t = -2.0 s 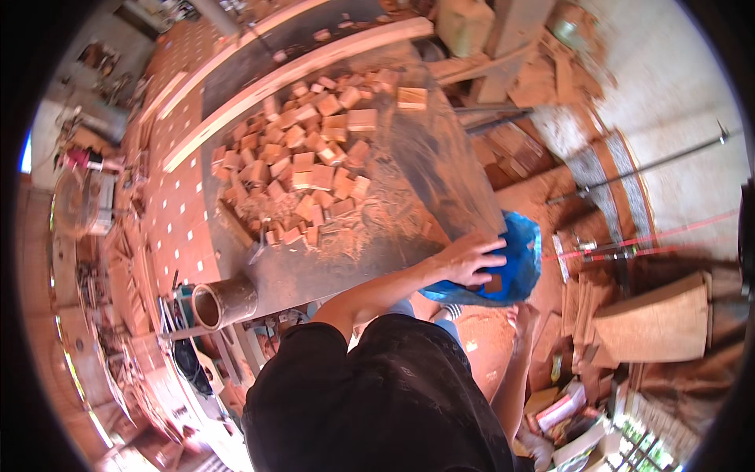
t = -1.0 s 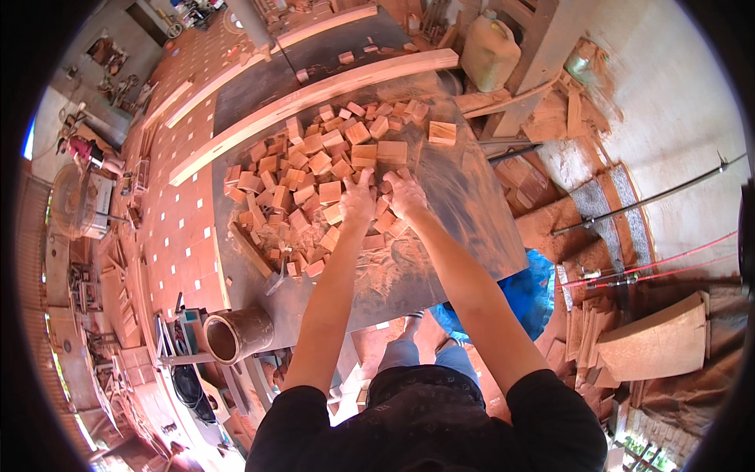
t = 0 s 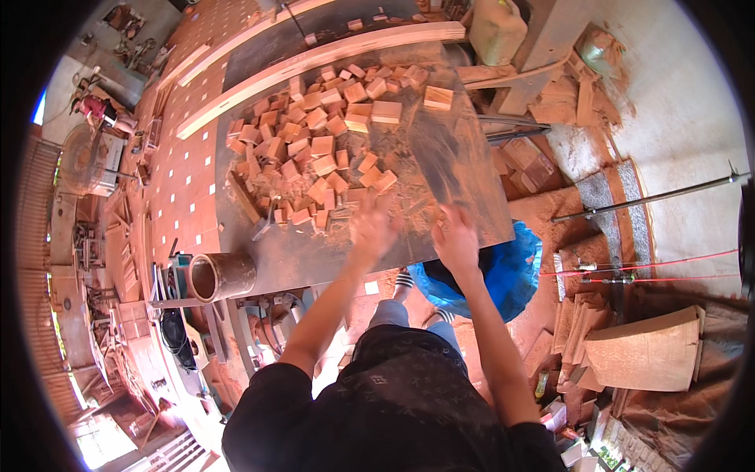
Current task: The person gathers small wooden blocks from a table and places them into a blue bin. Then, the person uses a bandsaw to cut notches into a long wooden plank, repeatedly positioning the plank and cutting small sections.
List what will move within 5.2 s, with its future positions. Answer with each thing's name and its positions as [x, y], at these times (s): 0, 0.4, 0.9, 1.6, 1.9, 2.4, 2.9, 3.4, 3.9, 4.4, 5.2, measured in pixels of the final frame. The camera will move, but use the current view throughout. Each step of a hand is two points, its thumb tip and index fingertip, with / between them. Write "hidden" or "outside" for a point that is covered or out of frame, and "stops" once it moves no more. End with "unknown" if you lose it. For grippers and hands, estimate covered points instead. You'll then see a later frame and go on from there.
handful of wooden blocks: [376, 175] [363, 190] [463, 278] hidden hidden hidden hidden hidden hidden hidden hidden
handful of wooden blocks: hidden hidden hidden [293, 153] [293, 153] [293, 153] [294, 162] [355, 143] [505, 268] hidden hidden
thick wooden blocks: hidden hidden hidden hidden hidden hidden hidden [326, 175] [326, 175] [326, 175] [478, 258]
left hand: [397, 216]/[392, 194] [362, 206]/[356, 194] [461, 290]/[458, 275] [302, 178]/[286, 147] [312, 181]/[295, 142] [299, 185]/[281, 160] [303, 189]/[287, 166] [323, 179]/[308, 158] [472, 290]/[487, 274] [346, 219]/[315, 192] [343, 219]/[329, 194]
right hand: [437, 228]/[444, 205] [378, 191]/[368, 177] [449, 209]/[453, 206] [380, 192]/[379, 168] [328, 181]/[306, 139] [308, 177]/[295, 141] [311, 171]/[302, 155] [351, 151]/[350, 145] [497, 272]/[499, 258] [384, 200]/[381, 168] [473, 264]/[481, 235]

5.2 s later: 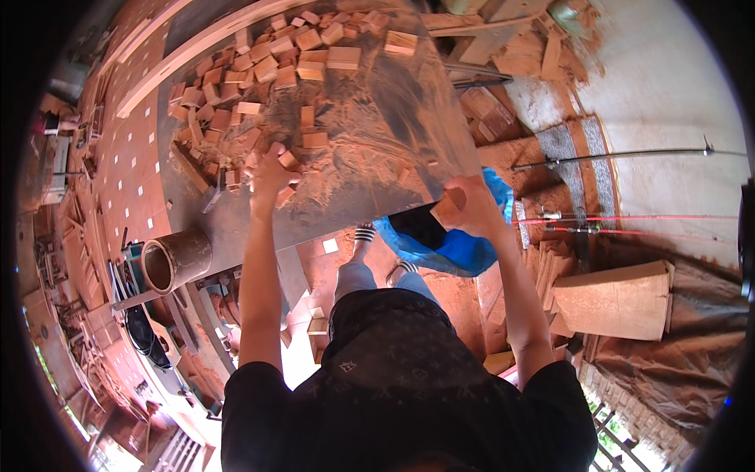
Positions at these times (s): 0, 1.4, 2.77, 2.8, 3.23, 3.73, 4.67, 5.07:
pair of large wooden blocks: [329, 61] [329, 61] [329, 61] [329, 61] [329, 61] [329, 61] [431, 130] [474, 213]
handful of wooden blocks: hidden hidden [407, 205] [427, 209] [450, 229] hidden hidden hidden
left hand: [298, 176]/[281, 150] [289, 172]/[280, 153] [377, 219]/[371, 208] [401, 229]/[396, 216] [435, 244]/[442, 223] [305, 94]/[297, 69] [306, 77]/[305, 75] [342, 118]/[349, 108]
right hand: [443, 214]/[449, 183] [327, 103]/[327, 78] [402, 197]/[401, 184] [424, 203]/[423, 190] [453, 222]/[465, 205] [345, 95]/[346, 55] [410, 157]/[430, 123] [451, 221]/[476, 202]

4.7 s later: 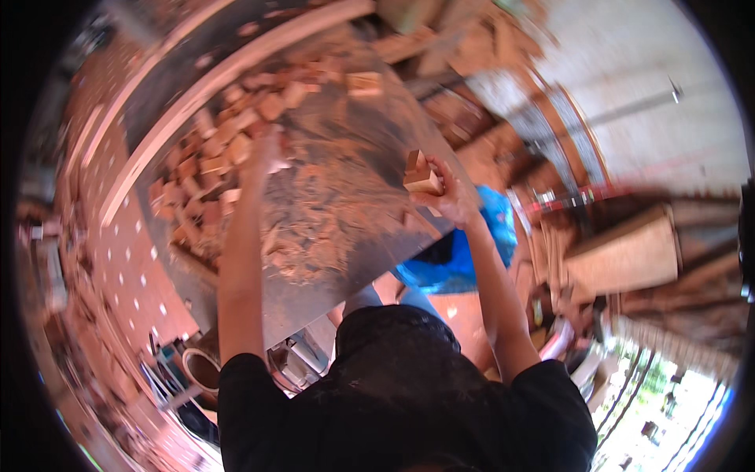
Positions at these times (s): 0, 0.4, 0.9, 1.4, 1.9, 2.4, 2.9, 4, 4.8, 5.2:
striped wooden block: [363, 84] [363, 84] [363, 84] [363, 84] [363, 84] [351, 130] [418, 168] hidden hidden hidden
pair of large wooden blocks: [421, 175] [479, 233] hidden hidden hidden hidden hidden hidden hidden hidden
left hand: [273, 142]/[271, 140] [326, 180]/[330, 166] [442, 237]/[446, 222] [294, 119]/[270, 92] [307, 95]/[298, 75] [335, 145]/[336, 131] [362, 174]/[355, 160] [449, 269]/[448, 259] [414, 219]/[403, 215] [430, 248]/[415, 229]
right hand: [405, 201]/[414, 160] [458, 244]/[474, 217] [472, 214]/[480, 207] [368, 108]/[367, 72] [317, 108]/[304, 63] [342, 149]/[347, 115] [409, 182]/[423, 158] [488, 261]/[492, 267] [514, 243]/[512, 250] [429, 236]/[420, 225]

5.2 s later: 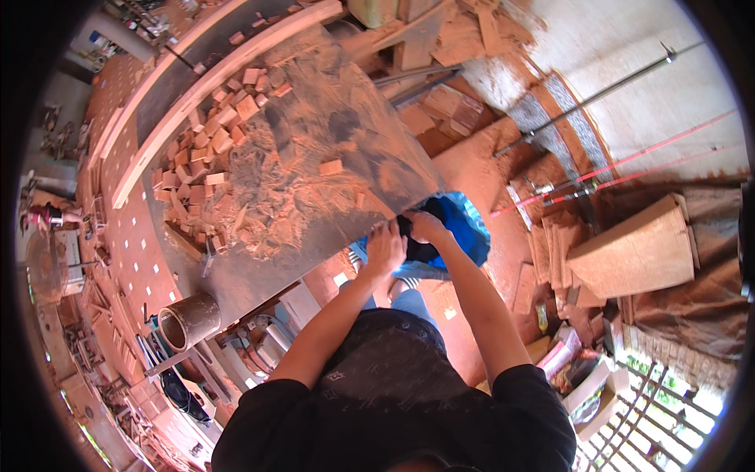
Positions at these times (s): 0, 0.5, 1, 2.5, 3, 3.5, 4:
blue plastic sack bin: [431, 234] [420, 240] [423, 239] [415, 245] stops
cluster of wooden blocks: [236, 114] [236, 114] [236, 114] [239, 127] [291, 160] [369, 180] [449, 241]
left hand: [406, 236]/[393, 215] [366, 189]/[355, 164] [396, 222]/[392, 214] [246, 161]/[237, 123] [285, 188]/[293, 141] [350, 209]/[367, 162] [409, 281]/[419, 237]
right hand: [412, 226]/[405, 215] [418, 207]/[417, 194] [434, 220]/[435, 214] [272, 134]/[251, 114] [323, 166]/[301, 136] [391, 197]/[382, 154] [437, 238]/[442, 223]

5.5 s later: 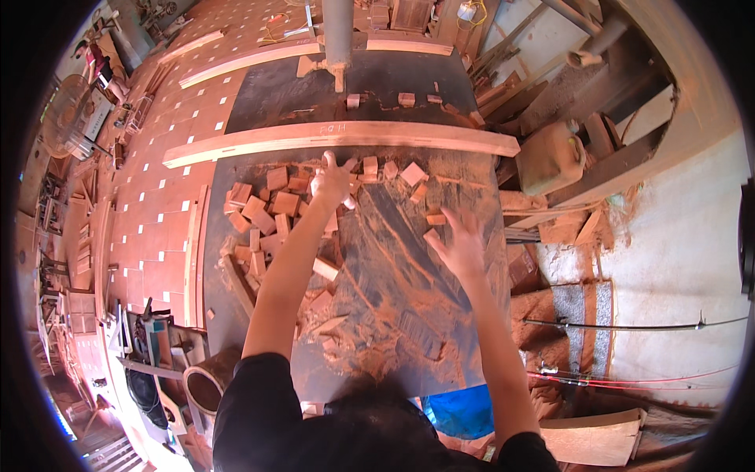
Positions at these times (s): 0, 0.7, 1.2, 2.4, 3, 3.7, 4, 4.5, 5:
cluster of small wooden blocks: [383, 171] [409, 212] [449, 313] hidden hidden hidden hidden hidden hidden
large cluster of wooden blocks: [274, 206] [274, 206] [274, 206] [274, 206] [274, 206] [342, 253] [408, 293] [457, 355] [459, 352]
left hand: [351, 209]/[348, 163] [393, 229]/[403, 213] [428, 319]/[443, 303] [418, 340]/[413, 322] [259, 213]/[229, 198] [338, 271]/[335, 222] [398, 304]/[408, 261] [446, 357]/[458, 316] [428, 357]/[456, 310]
right hand: [432, 239]/[443, 208] [417, 227]/[418, 207] [454, 330]/[462, 315] [478, 365]/[487, 358] [401, 271]/[406, 256] [367, 255]/[372, 228] [426, 295]/[435, 274] [469, 356]/[480, 340] [468, 391]/[485, 370]

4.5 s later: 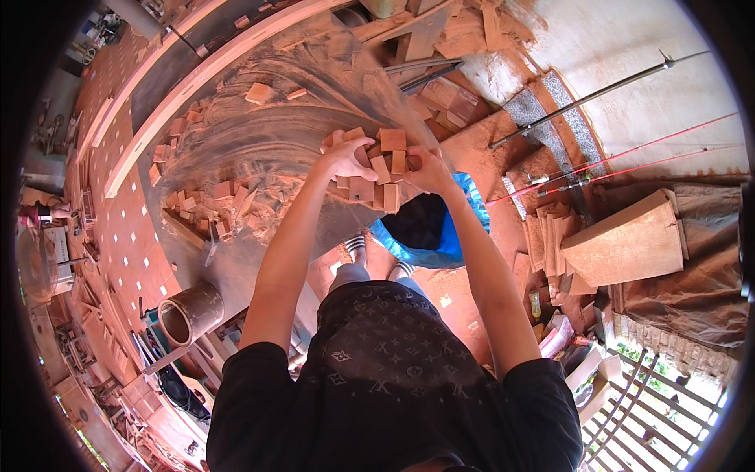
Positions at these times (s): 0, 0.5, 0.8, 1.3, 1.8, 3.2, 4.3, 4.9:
large cluster of wooden blocks: [375, 169] [379, 167] [375, 167] [377, 174] [397, 202] hidden hidden hidden
square wooden block: hidden hidden hidden [357, 138] [357, 138] [410, 191] hidden hidden
small wooden block: hidden hidden hidden hidden [336, 146] [381, 162] hidden hidden
small oblong wooden block: hidden hidden hidden [395, 140] [395, 140] [395, 140] [448, 204] hidden
left hand: [373, 181]/[369, 140] [360, 192]/[362, 136] [368, 206]/[376, 152] [360, 197]/[363, 159] [393, 224]/[397, 184] [376, 181]/[377, 149] [431, 226]/[425, 211] [262, 230]/[240, 209]
right hand: [403, 173]/[409, 153] [429, 213]/[434, 181] [407, 184]/[383, 151] [420, 191]/[413, 156] [427, 213]/[434, 209] [409, 203]/[415, 184] [455, 210]/[458, 198] [249, 190]/[225, 192]

